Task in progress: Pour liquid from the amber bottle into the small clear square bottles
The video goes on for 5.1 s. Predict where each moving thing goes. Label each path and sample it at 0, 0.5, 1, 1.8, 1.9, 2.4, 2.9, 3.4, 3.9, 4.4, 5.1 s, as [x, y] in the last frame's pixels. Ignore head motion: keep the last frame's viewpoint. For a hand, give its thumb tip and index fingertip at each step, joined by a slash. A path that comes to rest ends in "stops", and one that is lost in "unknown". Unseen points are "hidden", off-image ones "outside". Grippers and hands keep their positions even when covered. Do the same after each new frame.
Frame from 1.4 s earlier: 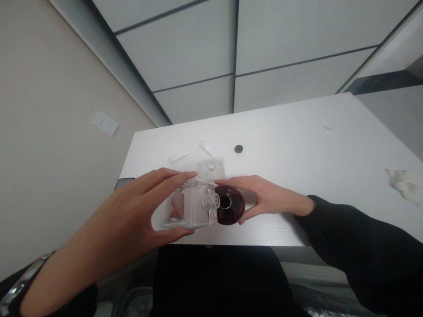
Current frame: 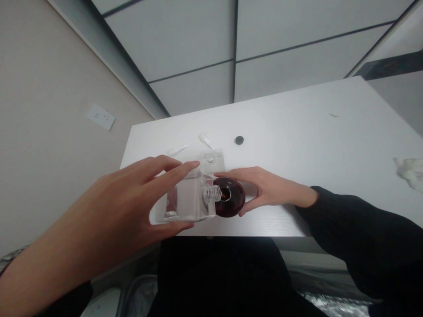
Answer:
left hand: [192, 220]/[197, 165] [192, 218]/[197, 164] [190, 217]/[197, 165] [192, 221]/[196, 165] [190, 219]/[195, 166] [188, 212]/[195, 164] [192, 213]/[197, 165] [186, 208]/[198, 163] [188, 208]/[200, 163] stops

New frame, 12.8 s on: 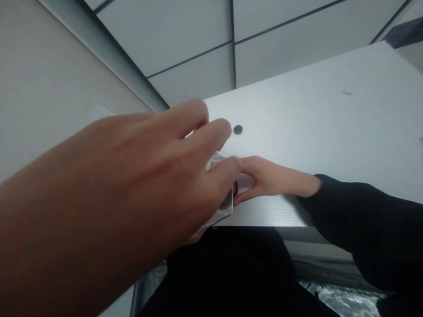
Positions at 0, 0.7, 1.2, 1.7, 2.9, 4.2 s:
small clear square bottle: hidden hidden hidden [182, 179] [181, 163] [181, 160]
taller clear square bottle: [211, 151] [211, 151] [211, 151] [211, 151] [211, 151] [274, 181]
right hand: [229, 208]/[210, 172] [227, 206]/[211, 175] [228, 205]/[210, 173] [229, 207]/[206, 167] [221, 170]/[213, 135] [276, 200]/[279, 145]

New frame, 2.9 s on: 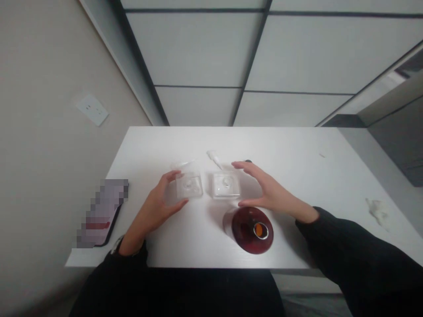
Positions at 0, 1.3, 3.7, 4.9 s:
taller clear square bottle: [224, 185] [314, 232] hidden [322, 246]
left hand: [187, 196]/[180, 174] [252, 245]/[240, 205] [255, 248]/[244, 203] [256, 248]/[243, 201]
right hand: [237, 203]/[231, 166] [307, 249]/[319, 199] unknown

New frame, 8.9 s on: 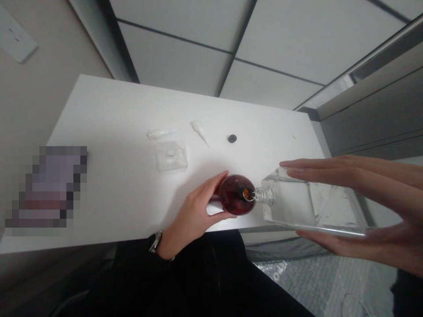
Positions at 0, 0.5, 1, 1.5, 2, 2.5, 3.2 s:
right hand: [301, 217]/[284, 178] [306, 221]/[287, 176] [306, 221]/[284, 177] [311, 219]/[284, 176] [316, 221]/[282, 175] [324, 229]/[283, 176] [309, 219]/[274, 176]

